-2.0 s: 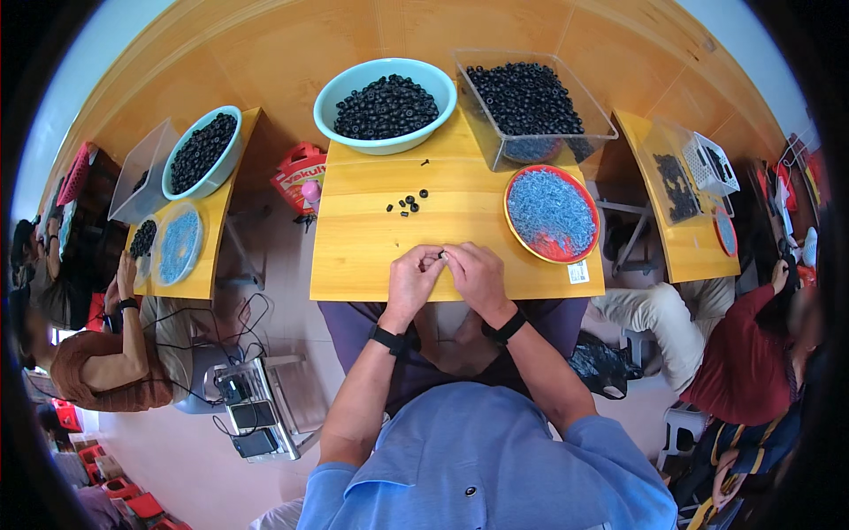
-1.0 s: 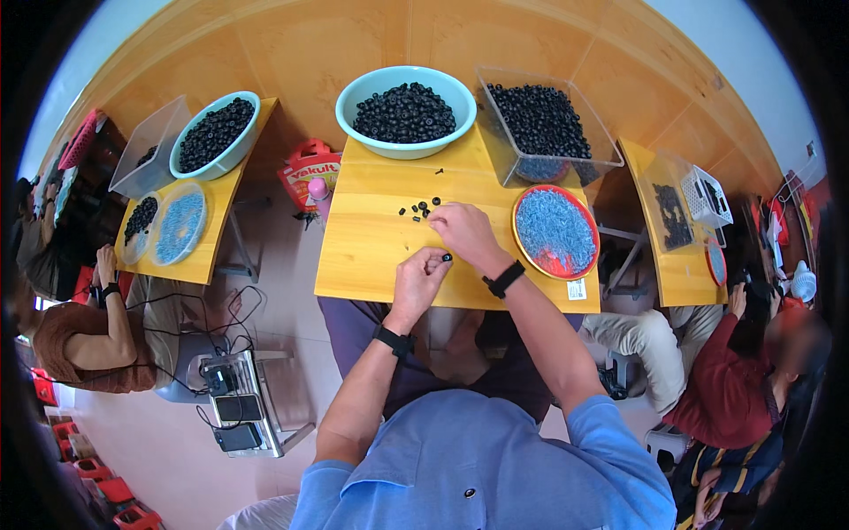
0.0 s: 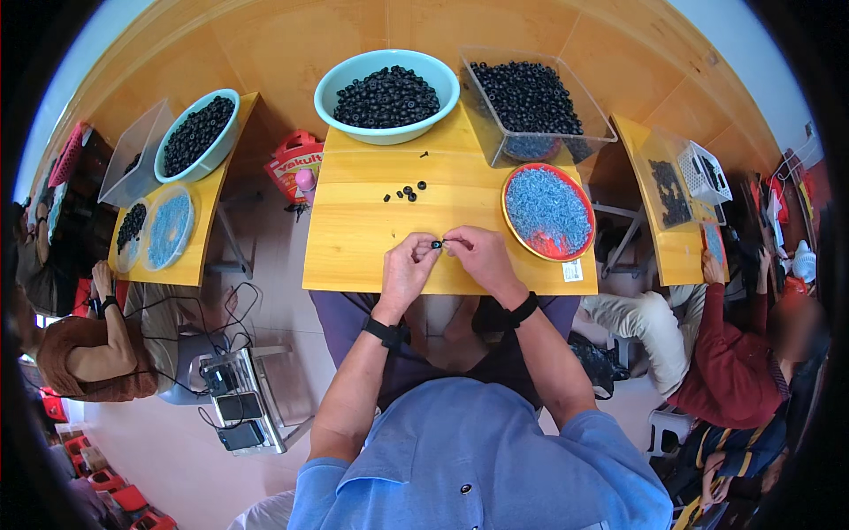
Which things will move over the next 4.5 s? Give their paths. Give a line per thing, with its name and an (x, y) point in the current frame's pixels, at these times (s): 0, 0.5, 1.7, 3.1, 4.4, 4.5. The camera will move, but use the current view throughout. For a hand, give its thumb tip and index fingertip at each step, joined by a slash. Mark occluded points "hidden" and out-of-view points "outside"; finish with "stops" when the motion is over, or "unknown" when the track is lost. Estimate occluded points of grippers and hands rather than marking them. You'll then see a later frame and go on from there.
left hand: (438, 249)/(434, 240) (439, 250)/(436, 243) (439, 253)/(436, 250) (443, 260)/(439, 244) (413, 236)/(413, 229) (416, 236)/(416, 230)
right hand: (451, 243)/(450, 237) (452, 244)/(450, 238) (451, 244)/(448, 243) (442, 252)/(447, 249) (446, 238)/(440, 232) (445, 216)/(440, 209)

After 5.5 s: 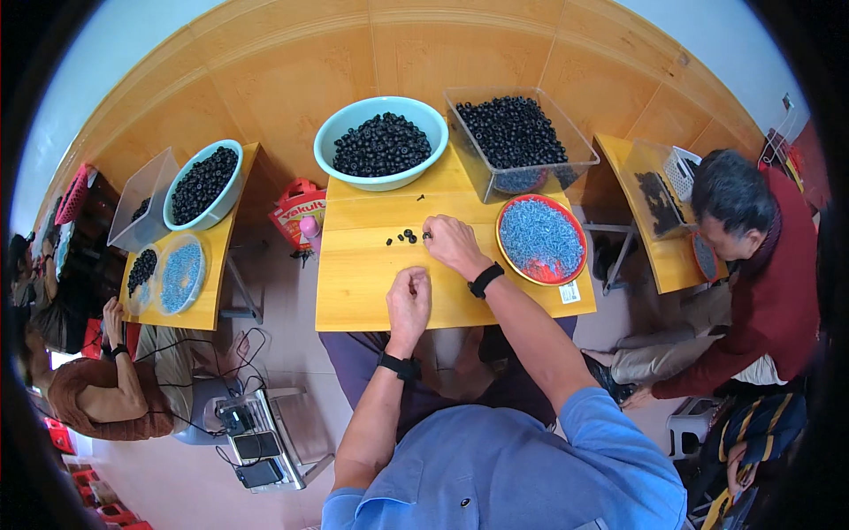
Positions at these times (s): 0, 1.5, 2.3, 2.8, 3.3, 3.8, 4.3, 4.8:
black plastic wheel: (426, 235) (425, 278) (421, 278) (411, 274) (417, 277) (424, 277) (429, 279) (432, 278)
right hand: (431, 237)/(429, 234) (541, 262)/(536, 265) (442, 283)/(440, 277) (423, 285)/(425, 282) (434, 276)/(435, 273) stops

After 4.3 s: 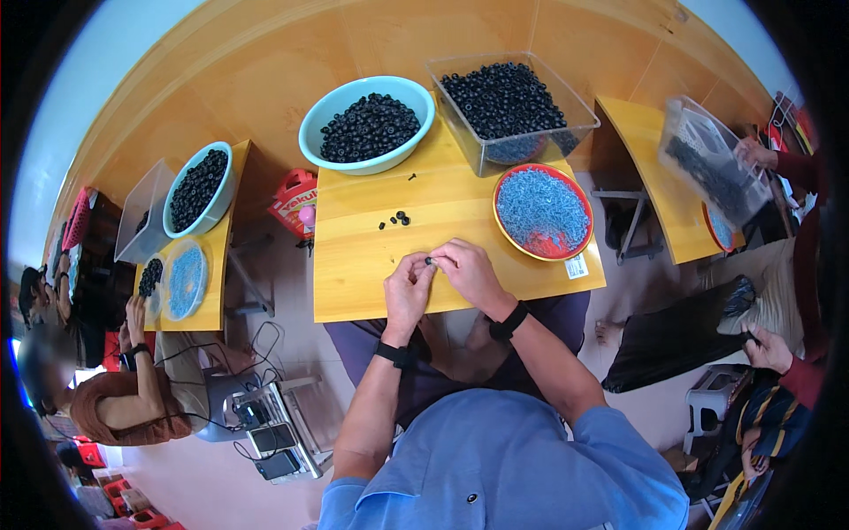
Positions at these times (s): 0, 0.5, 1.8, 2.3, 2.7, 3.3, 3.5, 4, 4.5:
small black plastic cap: (393, 220) (393, 220) (446, 240) (442, 246) (440, 251) (436, 259) stops
right hand: (439, 258)/(437, 256) (435, 254)/(438, 249) (454, 239)/(456, 237) (450, 243)/(451, 241) (450, 249)/(445, 244) (444, 258)/(439, 252) stops

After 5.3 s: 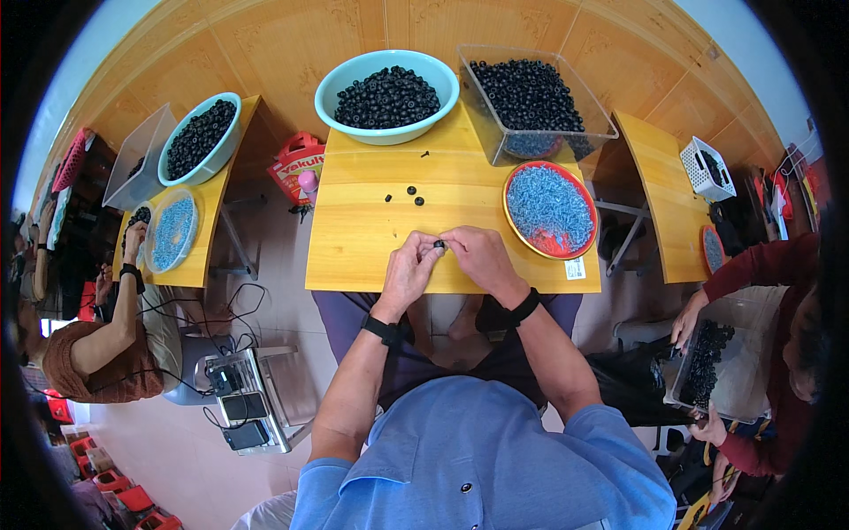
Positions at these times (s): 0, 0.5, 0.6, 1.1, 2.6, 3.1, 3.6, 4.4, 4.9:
black plastic wheel: (419, 200) (419, 200) (419, 200) (419, 200) (419, 200) (419, 200) (419, 200) (426, 202) (430, 233)
left hand: (440, 248)/(435, 243) (437, 248)/(433, 247) (437, 250)/(434, 250) (437, 248)/(433, 245) (444, 264)/(435, 255) (443, 259)/(435, 249) (436, 243)/(436, 243) (417, 231)/(418, 224) (426, 236)/(425, 229)
right hand: (451, 240)/(447, 237) (445, 240)/(442, 238) (444, 242)/(442, 242) (449, 245)/(444, 241) (443, 257)/(447, 247) (441, 254)/(446, 244) (455, 204)/(453, 197) (425, 207)/(432, 199) (433, 239)/(434, 232)

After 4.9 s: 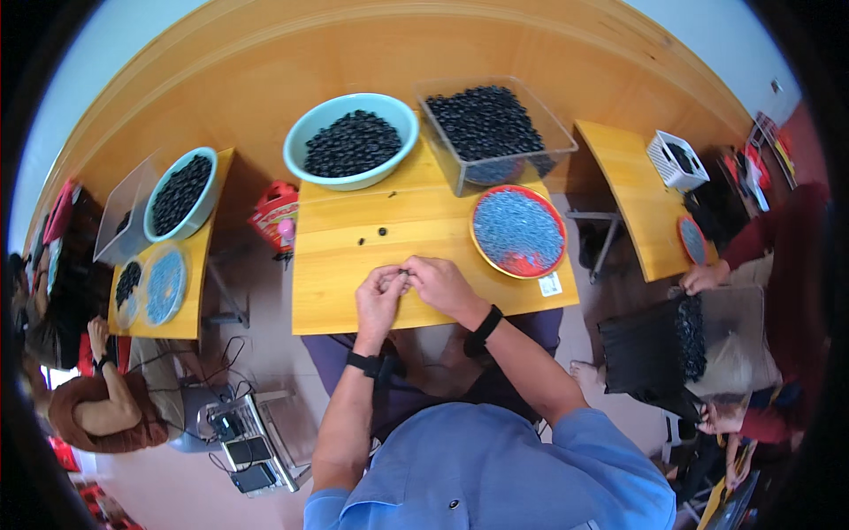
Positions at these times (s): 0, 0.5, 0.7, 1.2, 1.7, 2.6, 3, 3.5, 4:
right hand: (407, 277)/(407, 270) (506, 250)/(502, 251) (532, 254)/(526, 255) (524, 262)/(522, 261) (490, 264)/(489, 257) (421, 268)/(422, 269) (421, 271)/(421, 271) (421, 275)/(421, 271) (413, 247)/(412, 244)

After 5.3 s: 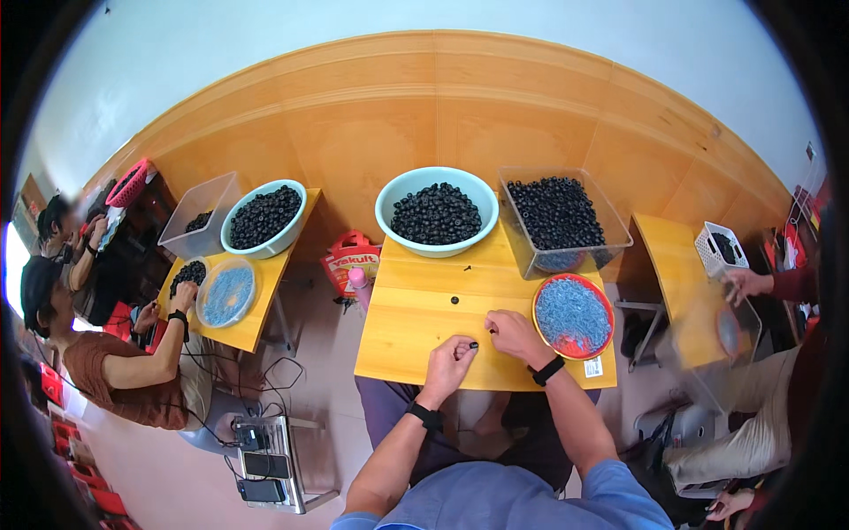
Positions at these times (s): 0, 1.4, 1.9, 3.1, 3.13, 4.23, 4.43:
small black plastic cap: (492, 331) (478, 345) (475, 346) hidden hidden (480, 347) (481, 348)
right hand: (497, 330)/(491, 327) (483, 345)/(480, 341) (482, 349)/(479, 344) (490, 344)/(487, 339) (488, 346)/(485, 340) stops

